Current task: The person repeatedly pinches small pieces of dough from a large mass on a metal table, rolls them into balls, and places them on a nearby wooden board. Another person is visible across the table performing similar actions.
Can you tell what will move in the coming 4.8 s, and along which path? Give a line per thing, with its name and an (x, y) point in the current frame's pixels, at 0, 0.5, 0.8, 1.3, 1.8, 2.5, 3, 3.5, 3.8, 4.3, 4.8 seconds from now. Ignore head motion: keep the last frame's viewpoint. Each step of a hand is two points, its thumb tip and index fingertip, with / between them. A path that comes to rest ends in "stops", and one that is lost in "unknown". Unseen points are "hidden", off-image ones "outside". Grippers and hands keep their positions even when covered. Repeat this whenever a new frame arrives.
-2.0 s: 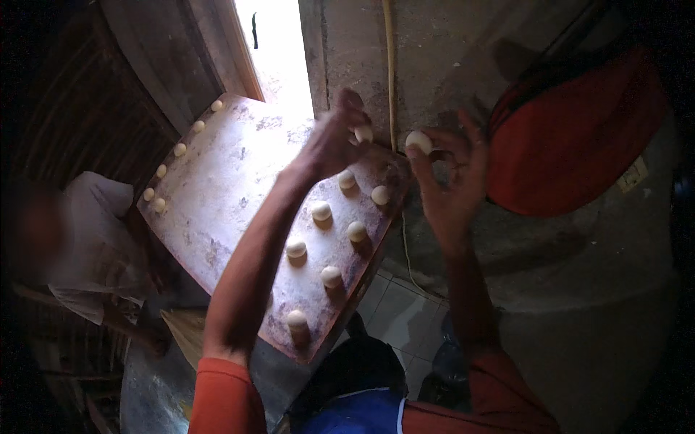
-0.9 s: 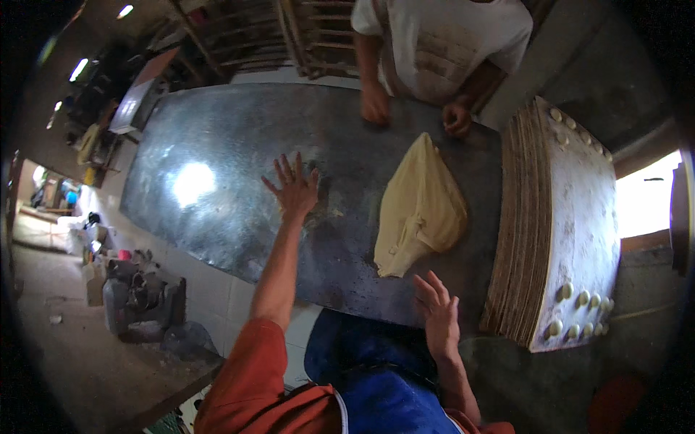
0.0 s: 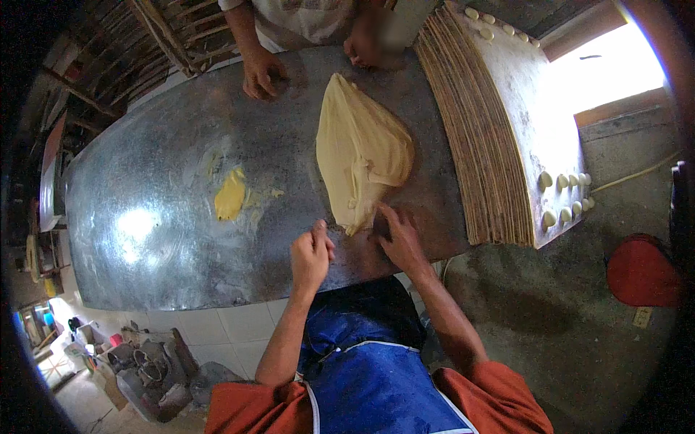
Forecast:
large dough mass: (362, 150) (364, 151) (362, 144) (359, 144) (362, 132) stops
small dough ball: hidden hidden hidden hidden (311, 259) (324, 231) (290, 217) (311, 224) (284, 221) (450, 96) (510, 73)
small dough ball: hidden (370, 265) (380, 245) (324, 229) (418, 236) (397, 222) (419, 199) (395, 206) (399, 198) (423, 198) (524, 109)
left hand: (329, 225)/(331, 236) (362, 244)/(378, 263) (372, 213)/(382, 224) (369, 245)/(368, 251) (318, 241)/(308, 233) (320, 209)/(307, 210) (303, 203)/(296, 200) (301, 208)/(294, 207) (287, 214)/(278, 211) (434, 107)/(465, 88) (467, 84)/(464, 40)
right hand: (379, 226)/(381, 208) (363, 252)/(351, 263) (379, 249)/(388, 257) (323, 231)/(330, 231) (405, 224)/(408, 215) (394, 212)/(403, 205) (400, 201)/(407, 185) (395, 196)/(403, 188) (402, 197)/(409, 190) (432, 210)/(432, 194) (539, 130)/(585, 111)

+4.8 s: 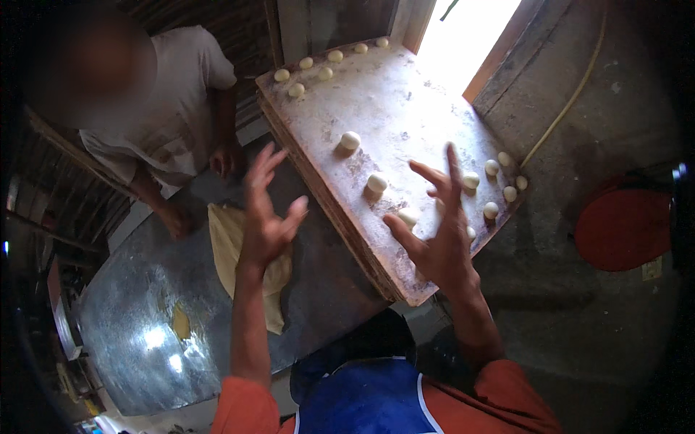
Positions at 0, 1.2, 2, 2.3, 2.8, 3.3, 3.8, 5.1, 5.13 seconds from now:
small dough ball: hidden hidden (256, 366) (250, 339) (253, 348) (235, 330) (255, 352) (242, 352) (244, 353)
small dough ball: hidden hidden (340, 317) (307, 306) (337, 306) (323, 280) (322, 312) (327, 303) (327, 303)
left hand: (297, 201)/(268, 159) (281, 311)/(287, 320) (251, 355)/(244, 351) (238, 325)/(228, 326) (254, 337)/(247, 338) (242, 329)/(236, 333) (244, 337)/(237, 339) (243, 346)/(236, 344) (244, 343)/(236, 343)
right hand: (384, 219)/(444, 147) (300, 383)/(305, 380) (322, 316)/(320, 308) (306, 297)/(307, 283) (320, 303)/(320, 296) (322, 295)/(319, 293) (312, 302)/(313, 295) (286, 335)/(280, 319) (289, 335)/(282, 318)

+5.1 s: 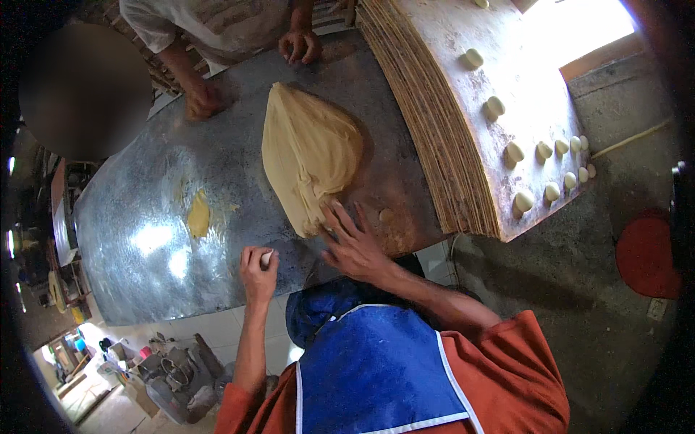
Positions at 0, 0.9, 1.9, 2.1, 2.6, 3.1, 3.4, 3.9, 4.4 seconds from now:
small dough ball: (266, 258) (256, 230) (257, 269) (319, 178) (516, 69) stops
small dough ball: (386, 216) (388, 192) (384, 212) (389, 229) (532, 102) stops
small dough ball: hidden hidden hidden hidden hidden hidden hidden (325, 269) (266, 258)
left hand: (270, 246)/(260, 244) (274, 227)/(264, 228) (264, 268)/(265, 257) (319, 196)/(336, 180) (506, 79)/(529, 40) (297, 225)/(284, 203) (317, 250)/(312, 239) (322, 212)/(326, 223) (331, 276)/(328, 274)
right hand: (331, 244)/(328, 222) (369, 204)/(376, 197) (378, 212)/(383, 209) (380, 233)/(377, 218) (538, 111)/(578, 86) (349, 253)/(346, 241) (319, 227)/(314, 238) (336, 276)/(338, 272) (264, 251)/(275, 256)

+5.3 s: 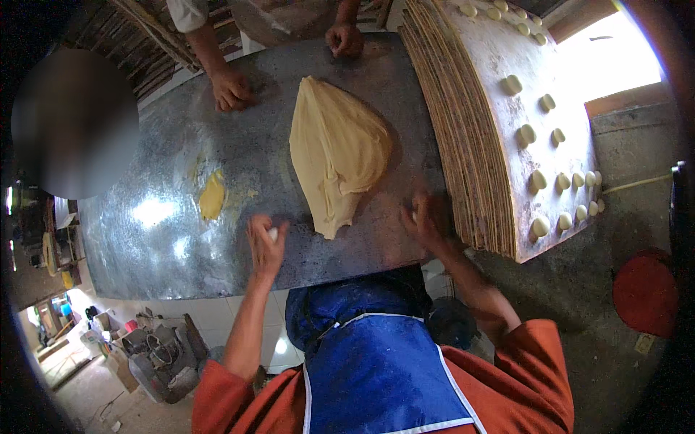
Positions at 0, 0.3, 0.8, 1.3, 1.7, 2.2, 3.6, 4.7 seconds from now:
small dough ball: (273, 233) (294, 248) (268, 227) (310, 249) (292, 261) (281, 213) (261, 244) (569, 112)
small dough ball: (415, 216) (403, 232) (406, 199) (409, 225) (409, 225) (401, 203) (412, 203) (576, 146)
left hand: (293, 225)/(283, 224) (301, 228)/(290, 227) (283, 228)/(275, 229) (306, 247)/(301, 237) (301, 261)/(302, 257) (291, 214)/(280, 216) (270, 243)/(263, 239) (559, 111)/(583, 93)
right hand: (392, 215)/(400, 202) (388, 219)/(399, 209) (392, 208)/(399, 199) (339, 246)/(340, 229) (346, 280)/(341, 278) (379, 215)/(390, 200) (404, 216)/(410, 210) (586, 152)/(618, 141)

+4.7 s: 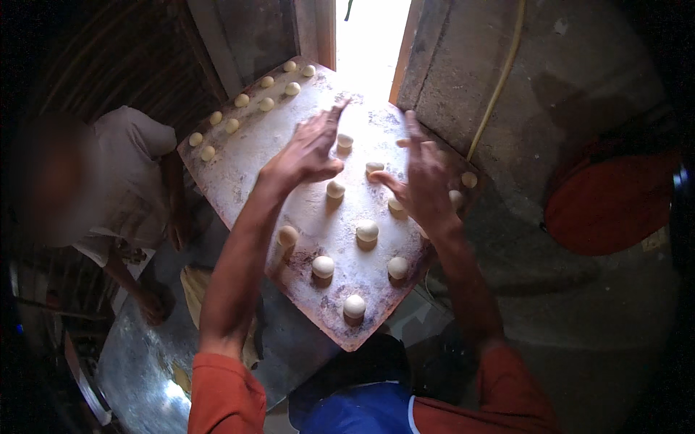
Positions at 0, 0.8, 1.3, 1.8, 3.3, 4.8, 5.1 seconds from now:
large dough mass: (198, 298) (222, 312) (221, 315) (227, 302) (224, 316) stops
small dough ball: hidden hidden hidden hidden (226, 376) (250, 398) (238, 396)
small dough ball: hidden hidden hidden (244, 375) (306, 312) (288, 383) (319, 342)
left hand: (331, 156)/(342, 106) (273, 370)/(278, 365) (260, 359)/(283, 365) (286, 364)/(284, 358) (237, 371)/(230, 373) (252, 397)/(250, 393) (235, 385)/(228, 388)
right hand: (378, 169)/(404, 111) (260, 359)/(251, 346) (261, 360)/(272, 369) (238, 387)/(231, 386) (297, 343)/(298, 337) (270, 400)/(268, 394) (302, 350)/(300, 345)

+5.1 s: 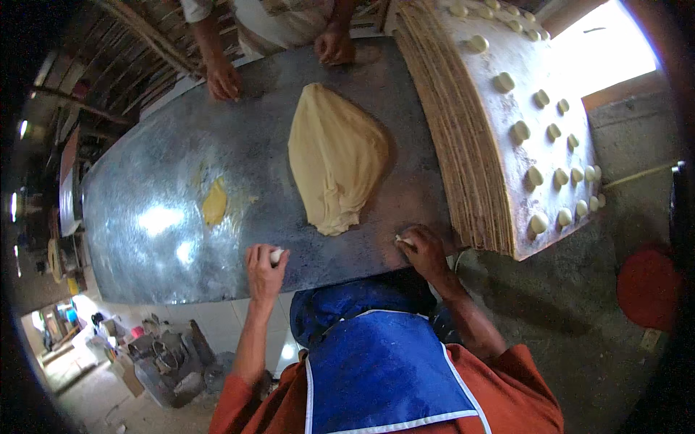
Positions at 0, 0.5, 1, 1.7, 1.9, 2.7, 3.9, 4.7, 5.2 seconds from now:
small dough ball: (277, 256) (269, 224) (298, 247) (268, 248) (260, 255) (578, 114) stops
small dough ball: (404, 240) (409, 208) (385, 235) (395, 230) (398, 221) (587, 146) stops
small dough ball: hidden hidden hidden hidden hidden hidden hidden (286, 247) (422, 227)
left hand: (284, 241)/(273, 241) (283, 223)/(276, 223) (289, 227)/(280, 227) (272, 245)/(266, 237) (265, 259)/(269, 249) (567, 108)/(592, 93) (348, 271)/(350, 271) (339, 261)/(334, 266) (280, 229)/(266, 223)
right hand: (398, 238)/(400, 232) (393, 220)/(399, 213) (383, 217)/(396, 204) (388, 222)/(392, 209) (398, 222)/(402, 208) (604, 152)/(632, 153) (342, 232)/(336, 245) (279, 249)/(274, 246) (394, 218)/(408, 190)

